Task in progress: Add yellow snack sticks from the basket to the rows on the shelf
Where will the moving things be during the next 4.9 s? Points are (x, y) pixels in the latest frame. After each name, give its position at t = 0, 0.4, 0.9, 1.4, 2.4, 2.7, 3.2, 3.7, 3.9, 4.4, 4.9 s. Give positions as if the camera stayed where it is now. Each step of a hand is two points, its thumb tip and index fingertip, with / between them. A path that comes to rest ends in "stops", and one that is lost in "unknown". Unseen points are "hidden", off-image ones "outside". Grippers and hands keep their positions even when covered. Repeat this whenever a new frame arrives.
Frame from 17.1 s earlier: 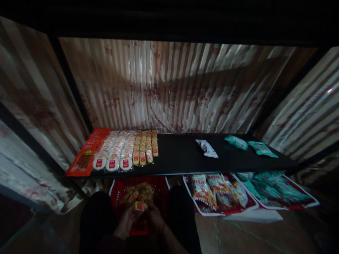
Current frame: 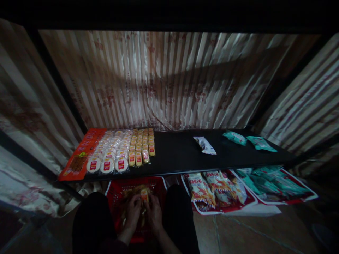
yellow snack stick pack with red label: (144, 197) (151, 184) (155, 165) (155, 157) (154, 153) (152, 153) (152, 153) (152, 151) (152, 151) (151, 151) (152, 154)
right hand: (145, 199)/(146, 194) (151, 190)/(153, 184) (156, 170)/(157, 165) (157, 161)/(158, 158) (156, 155)/(156, 153) (155, 155)/(155, 154) (153, 156)/(154, 153) (153, 153)/(155, 150) (152, 153)/(154, 150) (152, 154)/(155, 150) (157, 166)/(157, 160)

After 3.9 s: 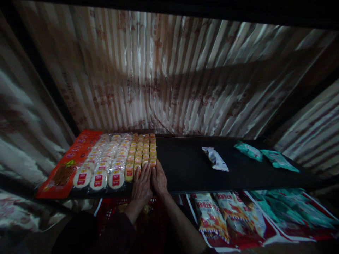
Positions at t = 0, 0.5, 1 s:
right hand: (154, 167)/(156, 161) (153, 168)/(156, 161) (159, 185)/(159, 176)

